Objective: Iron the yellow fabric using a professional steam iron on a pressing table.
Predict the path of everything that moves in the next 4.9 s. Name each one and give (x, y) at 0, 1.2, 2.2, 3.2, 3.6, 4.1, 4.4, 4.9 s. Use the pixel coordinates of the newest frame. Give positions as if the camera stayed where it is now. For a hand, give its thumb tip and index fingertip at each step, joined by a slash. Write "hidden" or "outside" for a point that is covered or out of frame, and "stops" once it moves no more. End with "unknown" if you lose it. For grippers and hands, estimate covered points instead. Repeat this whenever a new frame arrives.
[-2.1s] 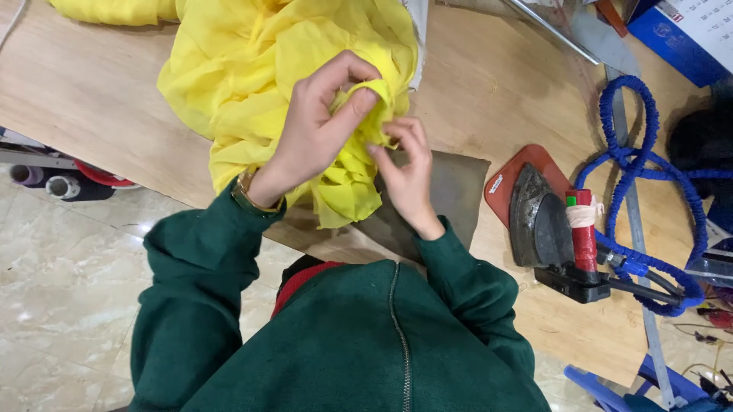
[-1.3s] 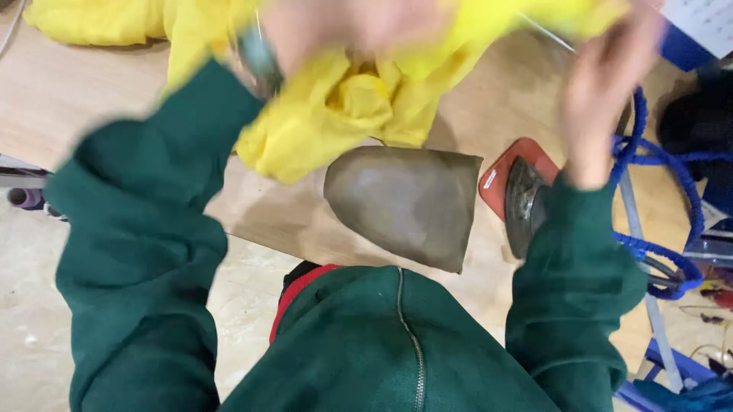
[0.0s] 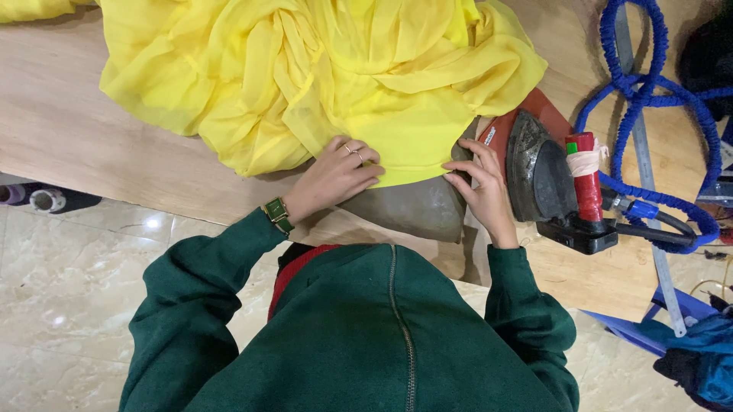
yellow chiffon garment: (321, 80) (326, 79) (324, 81) (281, 72) (192, 198) (237, 131) (234, 122) (225, 122)
left hand: (379, 179)/(377, 174) (377, 177)/(376, 178) (375, 176)/(375, 178) (219, 138)/(218, 124) (64, 396)/(47, 406) (487, 243)/(497, 238) (426, 169)/(426, 166) (363, 180)/(368, 181)
right hand: (446, 176)/(446, 166) (452, 170)/(451, 165) (460, 176)/(449, 168) (342, 183)/(335, 175) (322, 342)/(306, 343) (561, 279)/(560, 259) (486, 219)/(479, 218) (432, 221)/(432, 222)

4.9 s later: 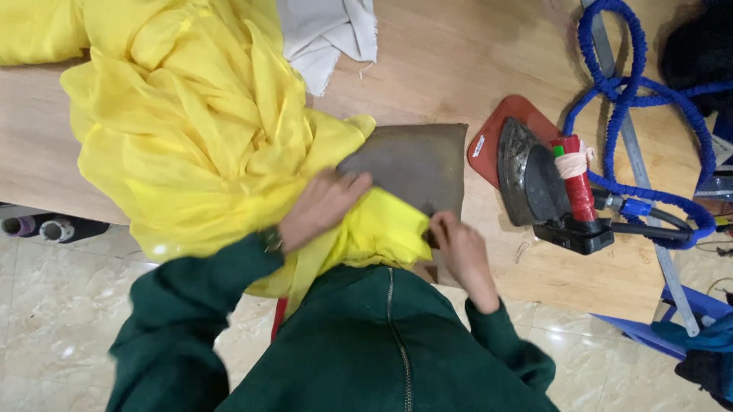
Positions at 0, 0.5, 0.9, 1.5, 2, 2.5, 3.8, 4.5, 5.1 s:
left hand: (358, 190)/(363, 191) (374, 164)/(370, 163) (373, 168)/(377, 169) (412, 230)/(403, 178) (402, 227)/(406, 181) (402, 227)/(393, 177) (404, 228)/(400, 182) (411, 229)/(401, 181) (409, 230)/(410, 186)
right hand: (429, 227)/(429, 228) (436, 200)/(437, 190) (438, 204)/(427, 197) (438, 212)/(430, 200) (438, 229)/(444, 232) (430, 206)/(436, 200) (429, 202)/(433, 194) (434, 208)/(422, 199) (434, 211)/(422, 202)

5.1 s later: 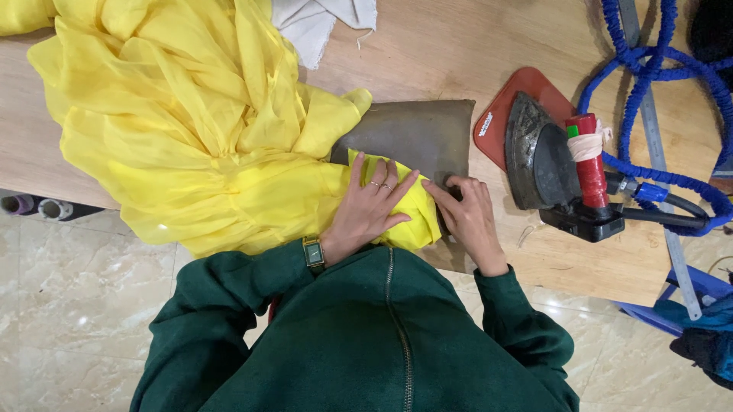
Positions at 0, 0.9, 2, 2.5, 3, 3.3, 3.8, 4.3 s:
yellow chiffon garment: (208, 128) (205, 140) (211, 153) (210, 152) (213, 152) (213, 156) (217, 161) (217, 164)
steam iron with red handle: (559, 162) (533, 181) (492, 165) (504, 172) (496, 168) (482, 165) (479, 165) (475, 163)
left hand: (412, 218)/(414, 172) (410, 223)/(415, 177) (402, 226)/(390, 175) (406, 229)/(397, 175) (403, 228)/(393, 173) (390, 228)/(380, 176) (359, 182)/(342, 178) (353, 176)/(349, 182)
right hand: (440, 199)/(427, 189) (541, 188)/(557, 150) (484, 194)/(503, 162) (503, 200)/(518, 166) (489, 192)/(509, 163) (478, 191)/(494, 156) (475, 191)/(492, 156) (471, 189)/(488, 154)

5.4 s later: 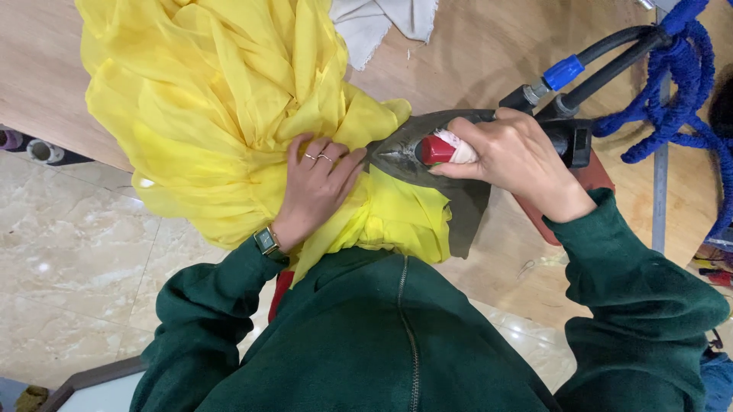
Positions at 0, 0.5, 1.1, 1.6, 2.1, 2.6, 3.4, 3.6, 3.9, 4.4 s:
yellow chiffon garment: (240, 126) (244, 123) (243, 121) (243, 118) (241, 110) (242, 111) (242, 103) (242, 94) stops
steam iron with red handle: (452, 149) (512, 170) (576, 199) (577, 190) stops
left hand: (361, 162)/(363, 154) (373, 169)/(377, 155) (390, 153)/(369, 164) (377, 176)/(376, 174) (377, 177)/(375, 173) (376, 175)/(375, 174) (410, 162)/(413, 158) (416, 140)/(409, 143) (409, 138)/(402, 140) (407, 144)/(403, 143)
right hand: (437, 171)/(460, 143) (501, 187)/(523, 159) (594, 180)/(618, 176) (468, 181)/(454, 170) (461, 186)/(439, 195) (445, 210)/(439, 206) (482, 202)/(479, 202) (477, 183)/(479, 182) (470, 183)/(475, 179) (473, 185)/(473, 183)

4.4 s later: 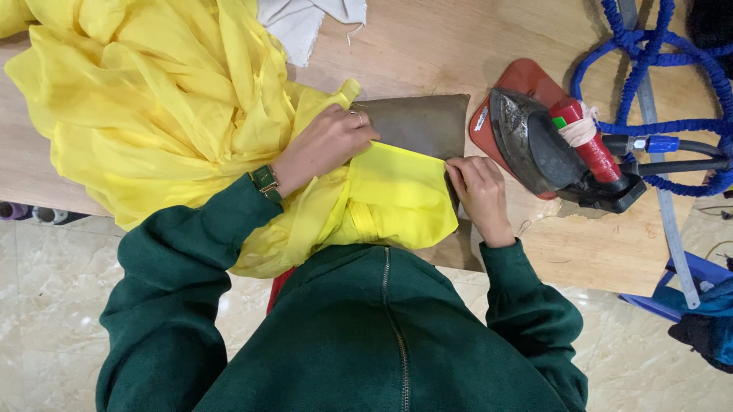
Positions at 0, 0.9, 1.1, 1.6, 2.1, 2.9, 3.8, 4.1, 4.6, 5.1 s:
left hand: (373, 140)/(368, 140) (395, 151)/(392, 154) (402, 156)/(395, 159) (401, 166)/(397, 164) (404, 167)/(402, 168) (407, 132)/(404, 132) (406, 138)/(401, 145) (402, 157)/(404, 150) (427, 181)/(430, 147) (427, 174)/(433, 139)
right hand: (450, 166)/(449, 163) (446, 165)/(444, 158) (439, 169)/(442, 161) (442, 168)/(445, 167) (444, 169)/(441, 162) (445, 149)/(440, 146) (450, 159)/(440, 153) (453, 166)/(440, 154) (452, 166)/(438, 151) (464, 160)/(447, 145)

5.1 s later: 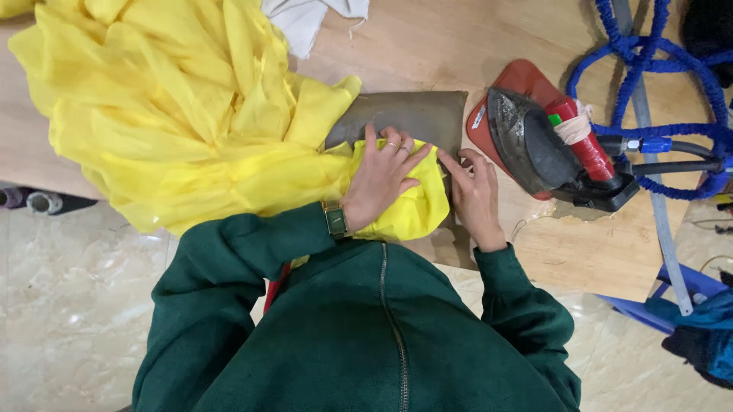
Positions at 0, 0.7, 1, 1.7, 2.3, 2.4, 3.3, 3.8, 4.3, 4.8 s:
yellow chiffon garment: (197, 119) (236, 159) (252, 167) (261, 167) (265, 176) stops
steam iron with red handle: (547, 148) (561, 141) (556, 138) (538, 132) stops
left hand: (420, 182)/(427, 148) (423, 177)/(432, 141) (425, 177)/(436, 142) (428, 173)/(433, 137) (391, 139)/(388, 135) (396, 146)/(390, 136) (380, 130)/(382, 137) (390, 127)/(386, 137) (385, 133)/(383, 146) (385, 131)/(384, 136)
right hand: (457, 169)/(440, 154) (563, 121)/(573, 102) (555, 154)/(557, 106) (533, 156)/(533, 123) (529, 152)/(528, 121) (529, 153)/(527, 121) (533, 149)/(531, 119) stops

